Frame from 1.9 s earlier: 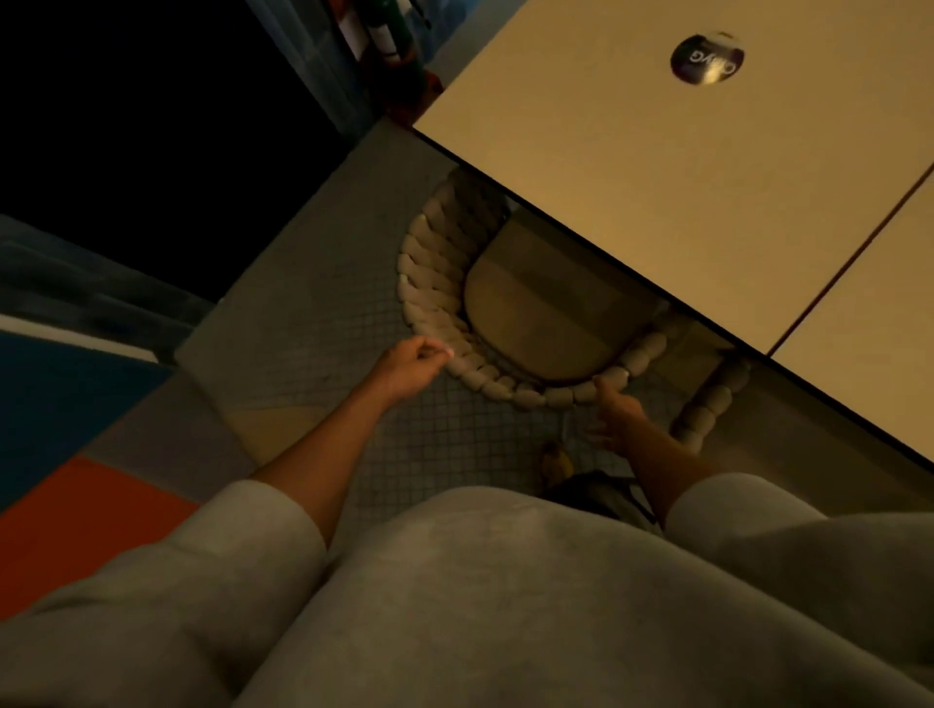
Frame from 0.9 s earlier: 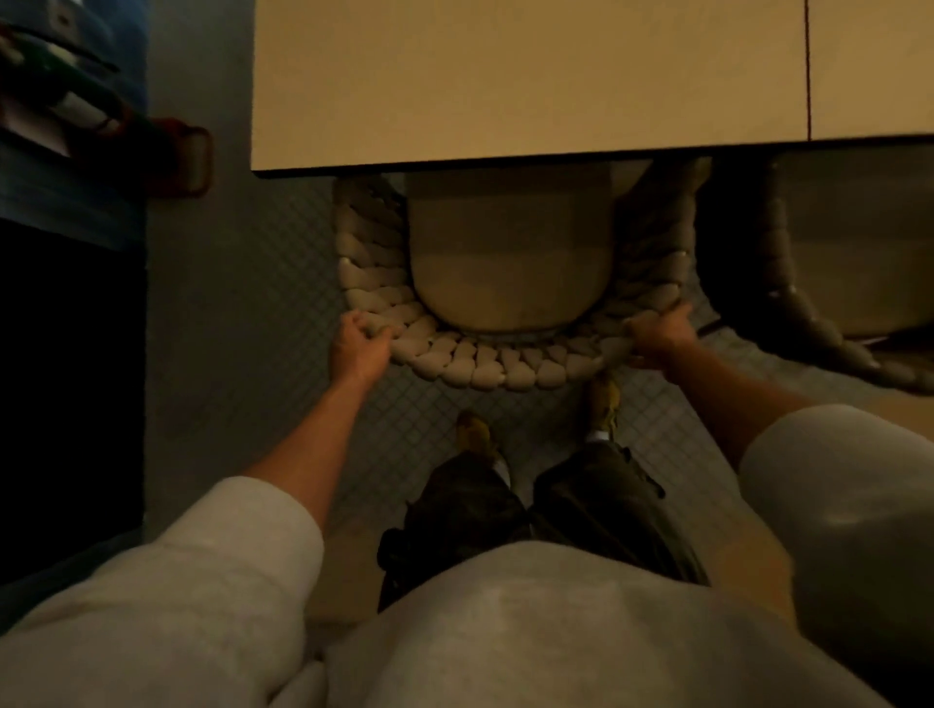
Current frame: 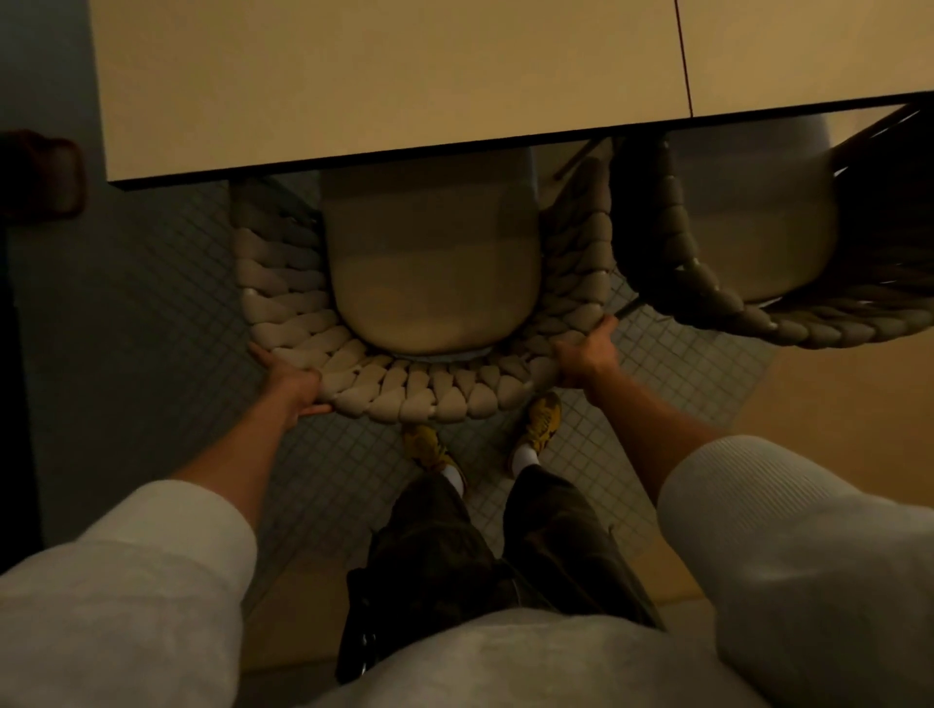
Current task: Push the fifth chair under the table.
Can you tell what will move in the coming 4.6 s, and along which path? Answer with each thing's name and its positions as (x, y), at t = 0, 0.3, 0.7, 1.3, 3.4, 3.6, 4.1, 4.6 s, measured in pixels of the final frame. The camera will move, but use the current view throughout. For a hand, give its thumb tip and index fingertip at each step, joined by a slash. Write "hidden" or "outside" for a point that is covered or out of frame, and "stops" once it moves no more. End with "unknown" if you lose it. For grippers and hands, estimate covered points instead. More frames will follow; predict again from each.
left hand: (318, 377)/(252, 348) (324, 382)/(252, 351) (329, 394)/(262, 369) (332, 396)/(262, 377) (329, 378)/(303, 378) (314, 373)/(283, 380) (313, 361)/(289, 369) (308, 373)/(267, 384)
right hand: (550, 339)/(598, 317) (556, 340)/(601, 313) (563, 342)/(605, 308) (560, 347)/(604, 309) (567, 346)/(598, 344) (566, 319)/(607, 333) (577, 314)/(604, 324) (567, 322)/(601, 331)

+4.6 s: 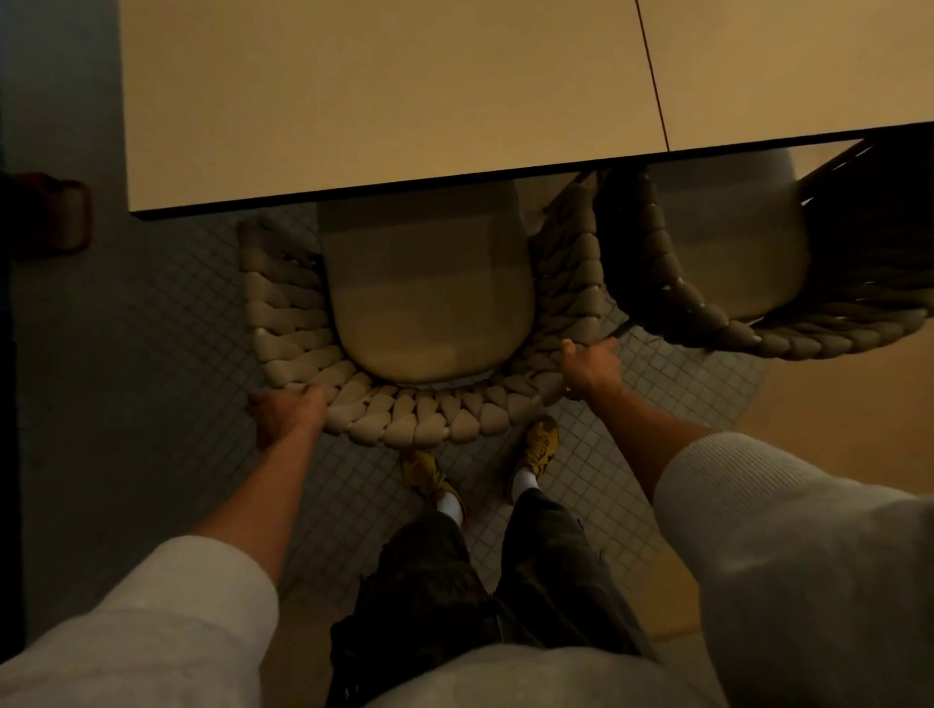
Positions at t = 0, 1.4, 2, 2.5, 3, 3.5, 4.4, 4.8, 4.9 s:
beige woven-back chair: (749, 257) (749, 257) (749, 257) (749, 257) (722, 273) (762, 281) (778, 293) (768, 281) (767, 282)
left hand: (315, 392)/(274, 404) (752, 355)/(723, 364) (721, 280)/(656, 283) (730, 280)/(679, 284) (681, 307)/(641, 307) (750, 336)/(716, 337) (751, 329)/(704, 307) (740, 319)/(699, 298) (740, 319)/(698, 298)
right hand: (564, 339)/(597, 348) outside/(918, 412) outside outside outside outside outside outside outside

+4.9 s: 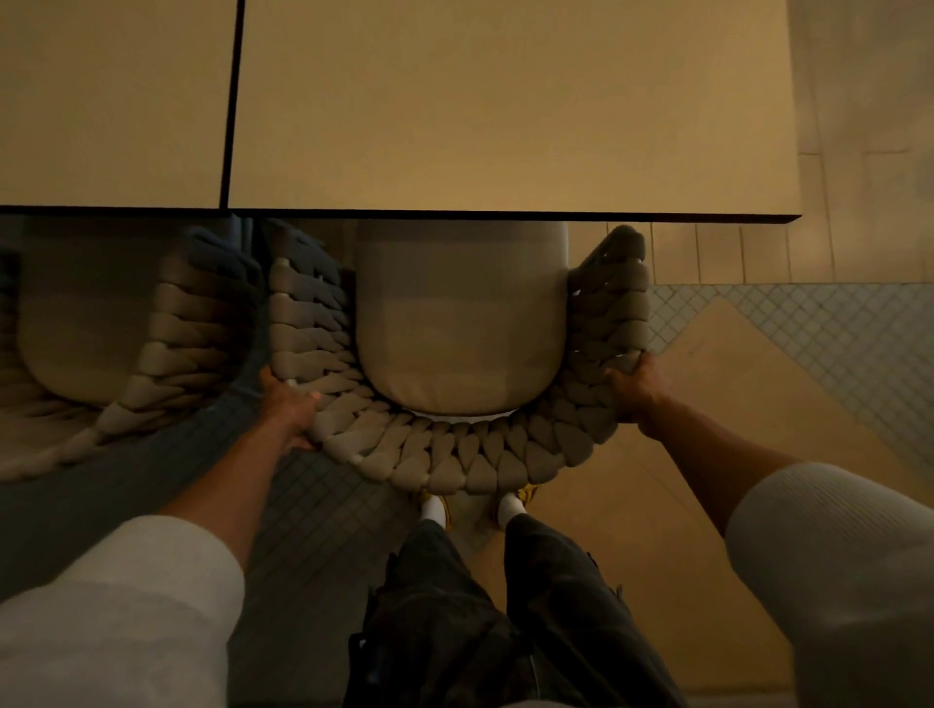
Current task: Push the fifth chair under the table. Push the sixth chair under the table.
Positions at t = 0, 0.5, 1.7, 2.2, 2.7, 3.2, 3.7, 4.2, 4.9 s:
beige woven-back chair: (460, 355) (455, 353) (459, 356) (456, 360) (459, 359) (456, 351) (453, 358) (447, 323) (447, 323)
left hand: (319, 398)/(283, 368) (302, 361)/(268, 350) (300, 379)/(274, 358) (301, 386)/(276, 365) (309, 382)/(276, 364) (307, 377)/(275, 359) (302, 384)/(271, 367) (416, 368)/(391, 326) (763, 306)/(722, 291)
right hand: (603, 371)/(627, 354) (601, 375)/(626, 359) (599, 383)/(626, 379) (602, 387)/(625, 380) (601, 385)/(629, 380) (598, 374)/(628, 372) (601, 379)/(636, 380) (597, 383)/(645, 379) (924, 325)/(910, 324)

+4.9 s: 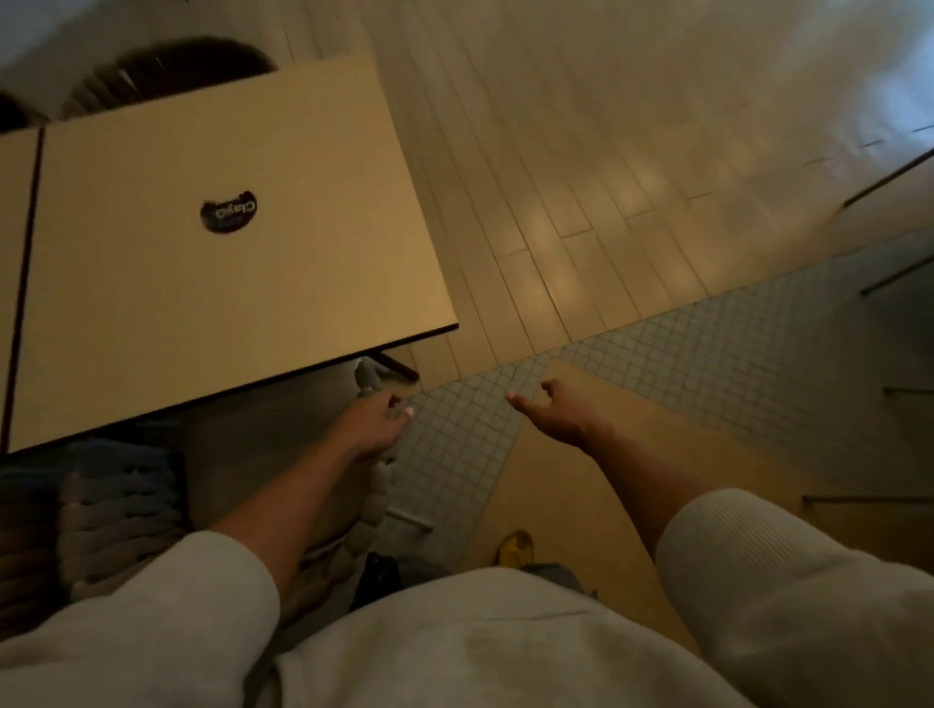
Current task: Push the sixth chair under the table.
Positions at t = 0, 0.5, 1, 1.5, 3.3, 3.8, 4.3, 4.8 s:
left hand: (411, 405)/(399, 398) (457, 275)/(440, 266) (445, 154)/(426, 155) (456, 97)/(439, 115) outside/(246, 2) unknown
right hand: (507, 388)/(545, 378) (537, 276)/(564, 271) (520, 145)/(544, 155) (501, 62)/(513, 81) outside outside outside/(76, 15) (95, 42)/(105, 58)

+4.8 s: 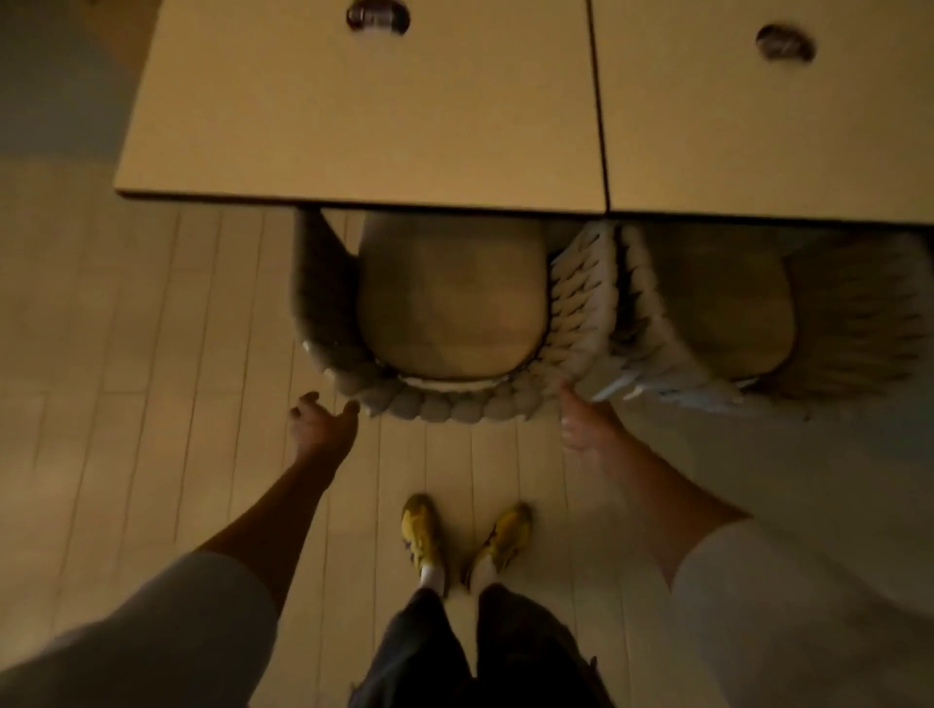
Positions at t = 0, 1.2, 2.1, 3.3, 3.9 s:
beige woven-back chair: (455, 321) (443, 334) (422, 340) stops
left hand: (362, 397)/(321, 396) (354, 393)/(333, 399) (338, 410)/(296, 404) (334, 414)/(300, 410) (452, 374)/(438, 381)
right hand: (555, 374)/(565, 413) (536, 398)/(550, 400) (508, 413)/(518, 414) (507, 413)/(524, 415) (643, 449)/(640, 453)

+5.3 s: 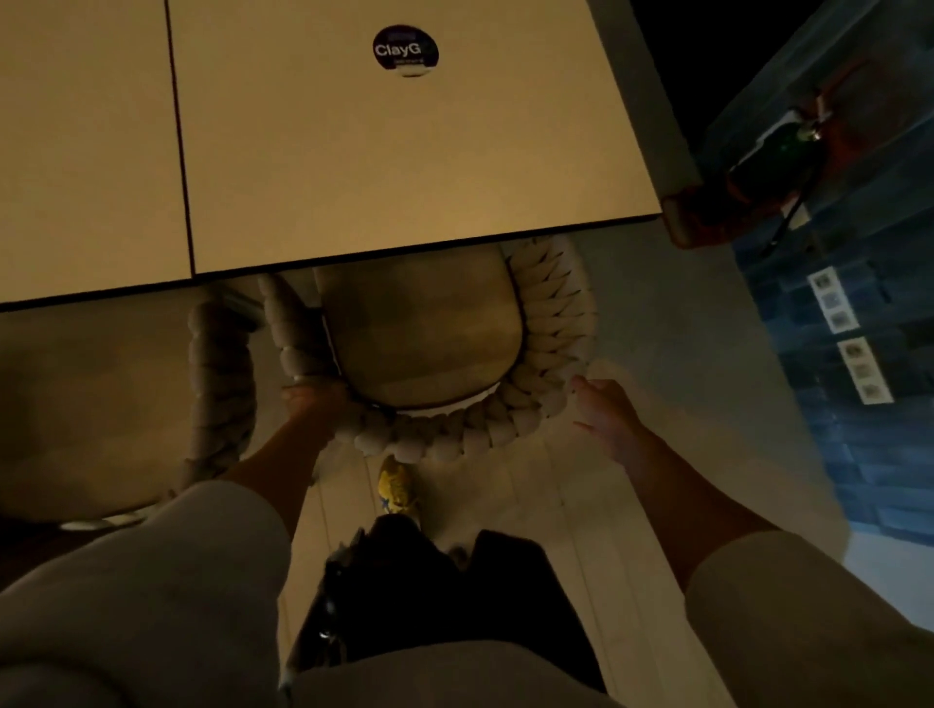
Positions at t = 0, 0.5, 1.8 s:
beige woven-back chair: (430, 350) (445, 351) (449, 372)
left hand: (345, 383)/(321, 395) (337, 373)/(300, 386) (368, 428)/(302, 430)
right hand: (571, 375)/(577, 386) (575, 337)/(606, 335) (571, 384)/(605, 375)

